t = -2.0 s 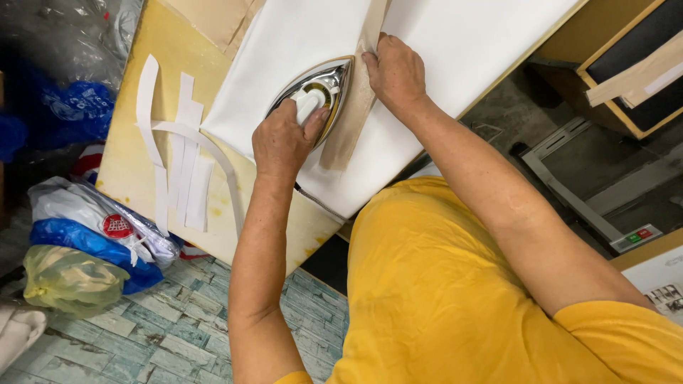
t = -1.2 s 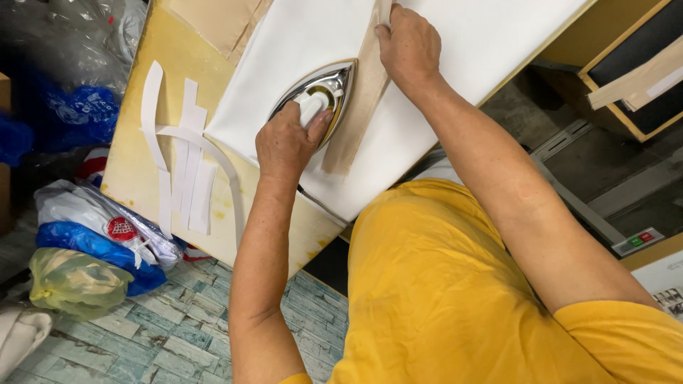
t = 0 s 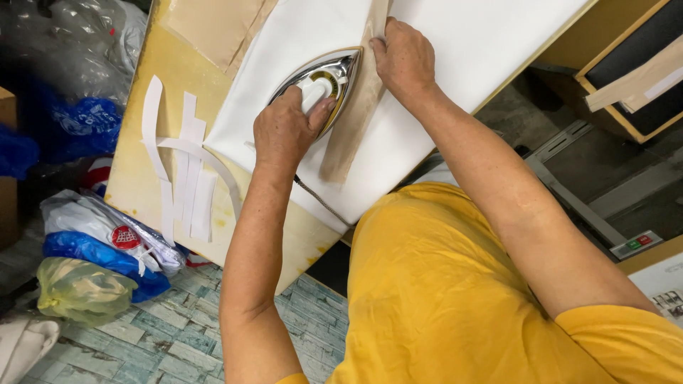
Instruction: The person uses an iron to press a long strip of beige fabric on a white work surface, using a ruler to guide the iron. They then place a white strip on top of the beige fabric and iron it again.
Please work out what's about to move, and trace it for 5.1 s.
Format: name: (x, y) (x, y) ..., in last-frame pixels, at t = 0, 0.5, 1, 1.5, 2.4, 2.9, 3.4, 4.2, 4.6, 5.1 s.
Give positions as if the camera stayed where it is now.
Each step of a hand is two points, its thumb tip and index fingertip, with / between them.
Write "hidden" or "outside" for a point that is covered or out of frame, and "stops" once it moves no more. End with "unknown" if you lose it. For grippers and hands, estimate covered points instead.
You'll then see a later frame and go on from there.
chrome clothes iron with white handle: (319, 90) (320, 89) (323, 81) (327, 64) (329, 57) (335, 45) (340, 34) (341, 36) (345, 24) (350, 1)
long beige fabric strip: (365, 87) (366, 83) (367, 79) (373, 71) (378, 58) (381, 55) (388, 46) (393, 43) (390, 42) (393, 35)
left hand: (331, 101)/(295, 113) (332, 102)/(295, 113) (336, 94)/(298, 107) (340, 77)/(303, 92) (342, 70)/(305, 88) (349, 57)/(311, 75) (355, 47)/(315, 67) (354, 50)/(314, 71) (357, 39)/(317, 61) (363, 17)/(322, 41)
right hand: (376, 41)/(388, 46) (381, 6)/(400, 13) (382, 8)/(396, 9) (384, 7)/(396, 6) outside outside outside outside outside outside

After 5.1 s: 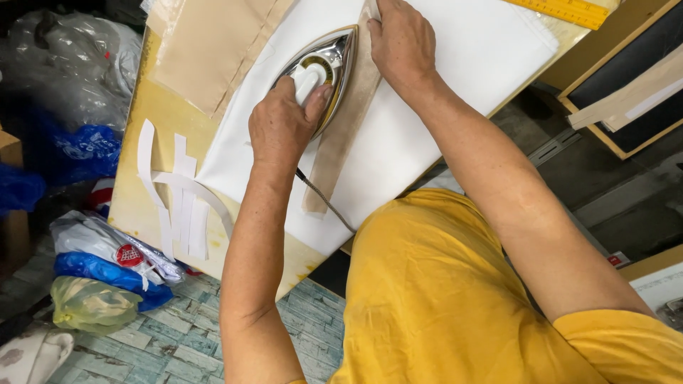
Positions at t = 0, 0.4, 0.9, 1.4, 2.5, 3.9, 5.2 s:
chrome clothes iron with white handle: (315, 75) (316, 68) (319, 60) (322, 50) (324, 30) (335, 65) (278, 113)
long beige fabric strip: (355, 102) (356, 102) (358, 101) (359, 100) (354, 96) (297, 169) (344, 79)
yellow ruler: (557, 9) (557, 9) (557, 9) (557, 9) (557, 9) outside outside
left hand: (327, 88)/(291, 108) (331, 81)/(293, 101) (333, 73)/(294, 92) (336, 63)/(296, 82) (343, 37)/(303, 59) (374, 58)/(342, 90) (302, 113)/(273, 139)
right hand: (376, 24)/(380, 18) (379, 23)/(385, 21) (383, 20)/(390, 23) (387, 19)/(393, 16) (388, 17)/(405, 20) outside outside

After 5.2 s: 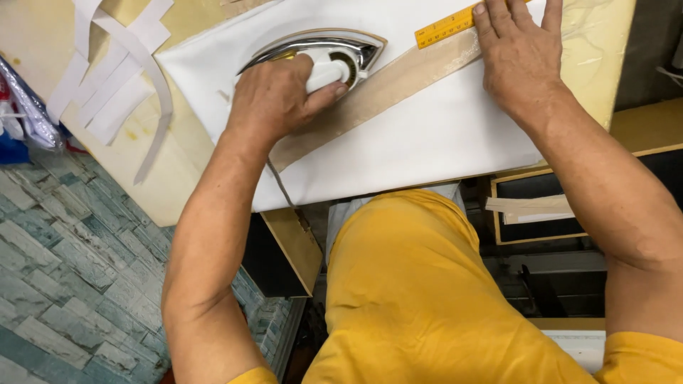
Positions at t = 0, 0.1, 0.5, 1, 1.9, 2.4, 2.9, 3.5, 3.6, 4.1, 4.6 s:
chrome clothes iron with white handle: (316, 68) (322, 70) (323, 86) (326, 88) (301, 126) (241, 152) (280, 113) (289, 113) (287, 119) (265, 144) (248, 162)
long beige fabric strip: (397, 83) (400, 82) (403, 82) (401, 81) (370, 104) (343, 121) (340, 119) (352, 116) (348, 117) (324, 129) (319, 137)
yellow ruler: (470, 18) (469, 19) (471, 16) (472, 16) (432, 38) (422, 49) (422, 49) (423, 49) (421, 47) (405, 58) (387, 69)
left hand: (340, 86)/(293, 88) (344, 88)/(299, 88) (345, 107)/(303, 105) (353, 98)/(312, 104) (326, 140)/(293, 144) (255, 152)/(236, 161) (305, 123)/(274, 123) (315, 126)/(282, 124) (313, 130)/(280, 131) (288, 154)/(261, 159) (269, 173)/(243, 177)
right hand: (496, 47)/(479, 1) (494, 51)/(479, 3) (486, 46)/(480, 1) (469, 44)/outside (419, 73)/(424, 33) (416, 78)/(423, 37) (418, 79)/(424, 38) (414, 79)/(420, 40) (412, 79)/(417, 40) (371, 94)/(382, 57) (357, 113)/(358, 78)

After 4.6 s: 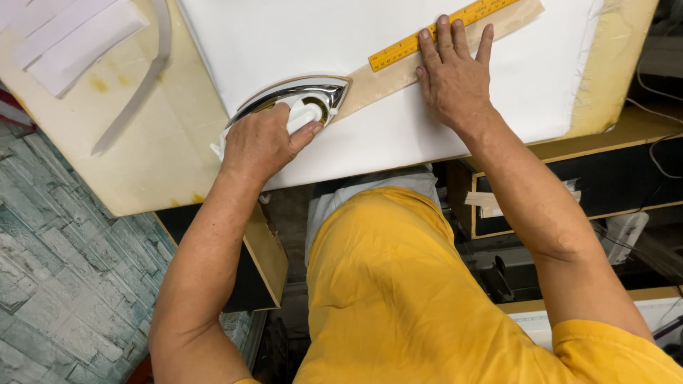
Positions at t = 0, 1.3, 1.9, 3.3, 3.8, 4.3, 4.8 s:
chrome clothes iron with white handle: (290, 113) (296, 89) (268, 130) (232, 126) (254, 121) (246, 128) (217, 157)
long beige fabric strip: (401, 77) (403, 75) (391, 78) (368, 94) (373, 94) (368, 94) (351, 100)
yellow ruler: (450, 25) (448, 27) (428, 32) (389, 61) (401, 50) (393, 54) (370, 61)
left hand: (317, 127)/(279, 133) (329, 107)/(288, 103) (306, 142)/(268, 145) (268, 125)/(232, 133) (284, 129)/(245, 129) (284, 137)/(249, 136) (261, 165)/(231, 168)
right hand: (418, 67)/(423, 29) (419, 68)/(424, 30) (394, 68)/(403, 31) (372, 93)/(375, 55) (373, 92)/(373, 56) (370, 93)/(373, 57) (346, 92)/(354, 58)

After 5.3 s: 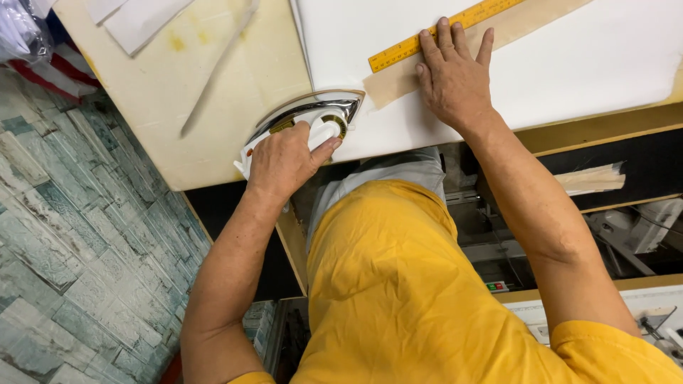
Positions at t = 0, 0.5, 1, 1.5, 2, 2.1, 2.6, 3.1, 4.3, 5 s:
chrome clothes iron with white handle: (304, 127) (273, 140) (204, 169) (197, 156) (205, 161) stops
long beige fabric strip: (475, 43) (470, 44) (460, 45) (464, 52) (473, 50) (482, 47) (498, 36) (505, 28) (543, 16) (522, 9)
yellow ruler: (454, 26) (434, 38) (436, 37) (441, 39) (436, 44) (439, 44) (455, 32) (463, 26) (510, 10) (602, 30)
left hand: (337, 142)/(299, 148) (305, 153)/(275, 155) (209, 201)/(195, 188) (204, 184)/(185, 174) (200, 188)/(191, 189) (200, 184)/(185, 180) (329, 177)/(323, 164) (397, 104)/(384, 73) (392, 121)/(389, 99) (392, 82)/(382, 76)
right hand: (419, 65)/(425, 30) (396, 82)/(400, 46) (397, 85)/(401, 48) (396, 87)/(402, 49) (399, 88)/(405, 48) (399, 87)/(404, 48) (395, 90)/(401, 50) (400, 87)/(403, 45) (471, 64)/(446, 36) (535, 55)/(532, 53)

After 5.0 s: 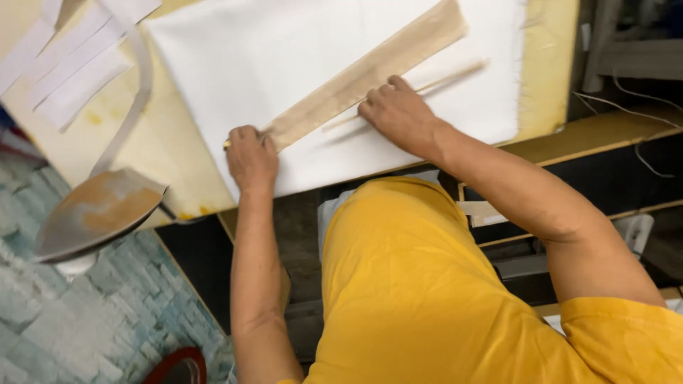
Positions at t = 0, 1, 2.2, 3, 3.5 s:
long beige fabric strip: (368, 75) (379, 75) (364, 75) (353, 83) (338, 100)
yellow ruler: (411, 94) (519, 71) stops
left hand: (268, 140)/(256, 136) (299, 132)/(299, 117) (275, 136)/(273, 140) (242, 199)/(239, 194) (156, 246)/(132, 243)
right hand: (372, 113)/(370, 112) (355, 136)/(315, 108) (429, 46)/(420, 48) (372, 80)/(364, 63) (314, 137)/(302, 124)

